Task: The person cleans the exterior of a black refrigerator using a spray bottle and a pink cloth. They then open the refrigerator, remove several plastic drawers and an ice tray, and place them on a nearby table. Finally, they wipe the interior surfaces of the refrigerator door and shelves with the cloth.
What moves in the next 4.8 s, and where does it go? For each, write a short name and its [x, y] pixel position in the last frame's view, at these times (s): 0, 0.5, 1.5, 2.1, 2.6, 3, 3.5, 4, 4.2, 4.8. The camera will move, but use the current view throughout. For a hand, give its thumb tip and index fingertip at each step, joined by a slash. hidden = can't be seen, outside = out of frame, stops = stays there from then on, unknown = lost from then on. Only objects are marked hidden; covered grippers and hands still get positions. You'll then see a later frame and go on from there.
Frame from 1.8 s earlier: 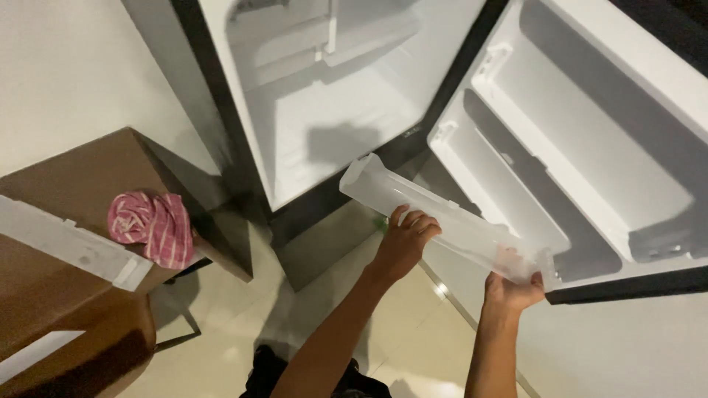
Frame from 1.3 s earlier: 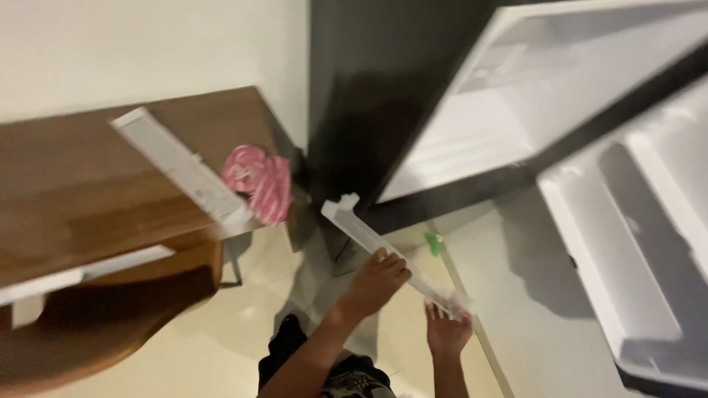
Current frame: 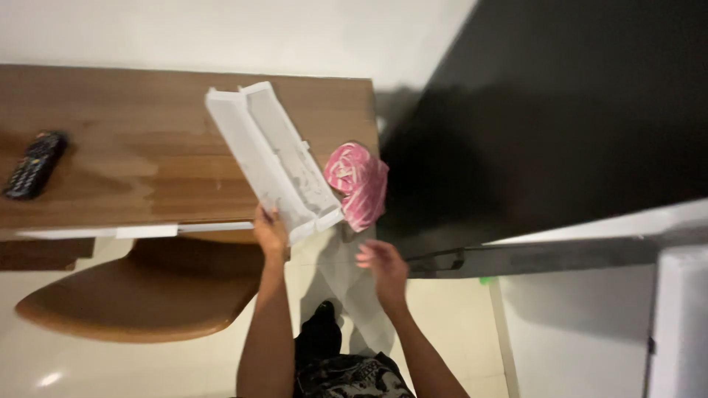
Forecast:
long translucent plastic door rack: [254, 160] [267, 159] [504, 279] stops
black refrigerator door with white lining: [680, 321] [680, 321] outside outside outside outside outside outside outside outside
left hand: [274, 208]/[265, 200] [274, 209]/[265, 199] [618, 365]/[629, 341] outside outside outside outside outside outside outside
right hand: [365, 257]/[364, 239] [440, 261]/[437, 254] [611, 366]/[663, 383] outside outside outside outside outside outside outside

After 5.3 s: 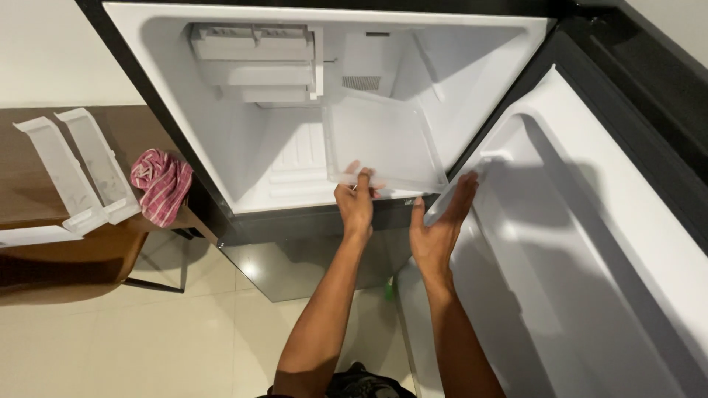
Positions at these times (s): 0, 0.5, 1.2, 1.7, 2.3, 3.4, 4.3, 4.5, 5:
flat translucent plastic shelf: [381, 142] [353, 176] [361, 106] outside outside outside stops
white ice cube tray: [252, 44] [252, 44] [252, 44] [252, 44] [252, 44] [252, 44] [243, 46] [238, 44] [222, 59]
black refrigerator door with white lining: [570, 238] [437, 188] stops
left hand: [365, 172]/[360, 163] [331, 211]/[334, 201] [292, 239]/[286, 193] [260, 8]/outside outside [201, 85]/[190, 74] [201, 57]/[191, 20] [195, 57]/[185, 14] [166, 100]/[179, 65]
right hand: [419, 202]/[464, 176] [390, 223]/[407, 192] [439, 239]/[424, 228] [382, 64]/[398, 34] [355, 28]/outside outside [256, 104]/[259, 83] [254, 103]/[256, 82] [249, 112]/[269, 70]

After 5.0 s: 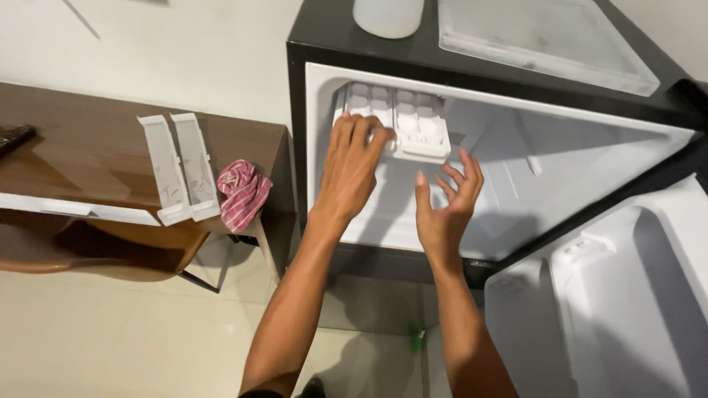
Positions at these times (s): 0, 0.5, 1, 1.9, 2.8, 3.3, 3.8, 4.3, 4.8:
white ice cube tray: [394, 122] [371, 155] [285, 224] [98, 199] [125, 176] [153, 180] stops
deep translucent plastic bin: [407, 134] [407, 134] [407, 134] [407, 134] [407, 134] [407, 134] [407, 134] [294, 125] [289, 133]
left hand: [359, 155]/[387, 133] [330, 225]/[362, 201] [259, 313]/[281, 282] [112, 247]/[111, 231] [122, 212]/[131, 203] [141, 222]/[124, 204] [229, 232]/[222, 218] [305, 179]/[290, 154] [297, 182]/[294, 175]
right hand: [419, 179]/[456, 150] [387, 232]/[431, 209] [325, 290]/[365, 267] [148, 235]/[152, 214] [155, 233]/[154, 217] [175, 229]/[174, 221] [264, 206]/[266, 219] [317, 153]/[323, 117] [313, 166]/[321, 154]

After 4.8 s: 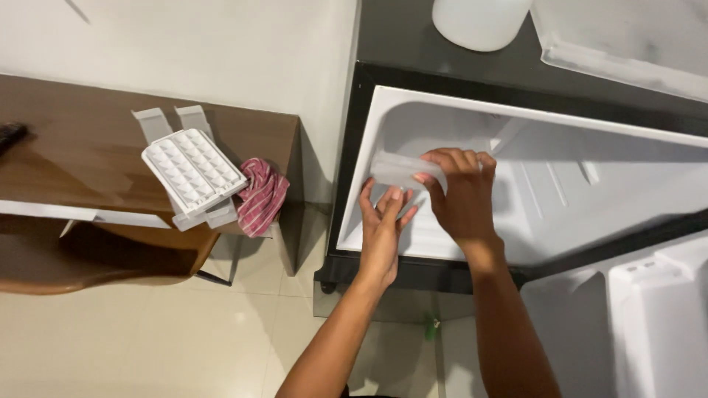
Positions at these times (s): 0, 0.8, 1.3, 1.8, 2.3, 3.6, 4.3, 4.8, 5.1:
deep translucent plastic bin: [426, 149] [461, 222] [422, 257] [258, 245] [120, 202] [93, 168] [94, 158] stops
pink striped cloth: [261, 196] [261, 196] [261, 196] [261, 196] [261, 196] [261, 196] [264, 204] [275, 209] [265, 223]
left hand: [396, 192]/[376, 177] [419, 296]/[398, 263] [386, 365]/[386, 334] [253, 327]/[248, 302] [118, 256]/[122, 253] [88, 223]/[110, 224] [248, 237]/[247, 234] [284, 224]/[268, 192] [278, 237]/[275, 209]
right hand: [417, 174]/[427, 159] [429, 318]/[440, 299] outside/[407, 382] [266, 348]/[265, 328] [141, 269]/[130, 254] [223, 166]/[224, 147] [277, 212]/[288, 201] [276, 216]/[278, 198] [262, 237]/[259, 211]

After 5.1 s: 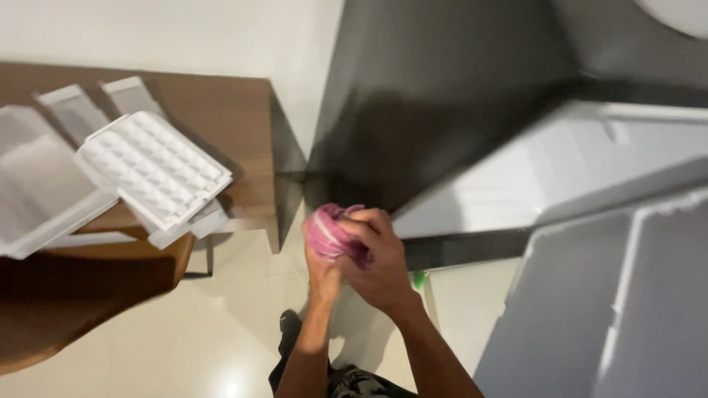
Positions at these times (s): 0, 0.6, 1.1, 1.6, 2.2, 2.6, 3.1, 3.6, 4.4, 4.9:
pink striped cloth: [337, 232] [684, 317] outside outside outside outside outside outside hidden outside
black refrigerator door with white lining: [608, 304] [608, 304] [608, 304] outside outside outside outside outside outside outside
left hand: [349, 244]/[329, 211] [626, 331]/[615, 277] outside outside outside unknown
right hand: [348, 251]/[343, 223] [635, 315]/[661, 276] outside outside outside outside outside outside outside outside

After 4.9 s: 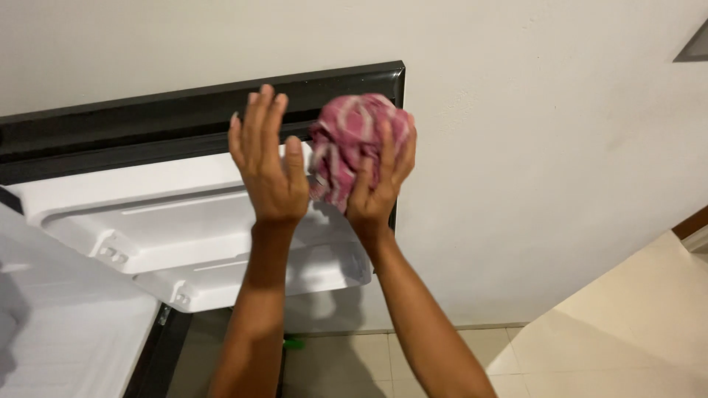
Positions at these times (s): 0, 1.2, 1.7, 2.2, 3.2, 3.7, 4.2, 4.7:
pink striped cloth: [356, 142] [378, 180] [383, 217] [376, 164] [387, 208] [373, 272] [397, 248] [249, 159]
black refrigerator door with white lining: [221, 193] [200, 195] [213, 184] [233, 174] [252, 180] [253, 171] [255, 181] [192, 202]
left hand: [288, 137]/[276, 98] [300, 131]/[282, 99] [312, 118]/[294, 86] [321, 126]/[298, 87] [310, 132]/[291, 95] [318, 119]/[297, 81] [360, 123]/[335, 78] [288, 181]/[228, 122]
right hand: [358, 160]/[374, 128] [369, 180]/[408, 145] [375, 215]/[403, 191] [364, 173]/[394, 140] [380, 200]/[403, 175] [374, 260]/[393, 253] [399, 242]/[427, 231] [307, 160]/[275, 124]

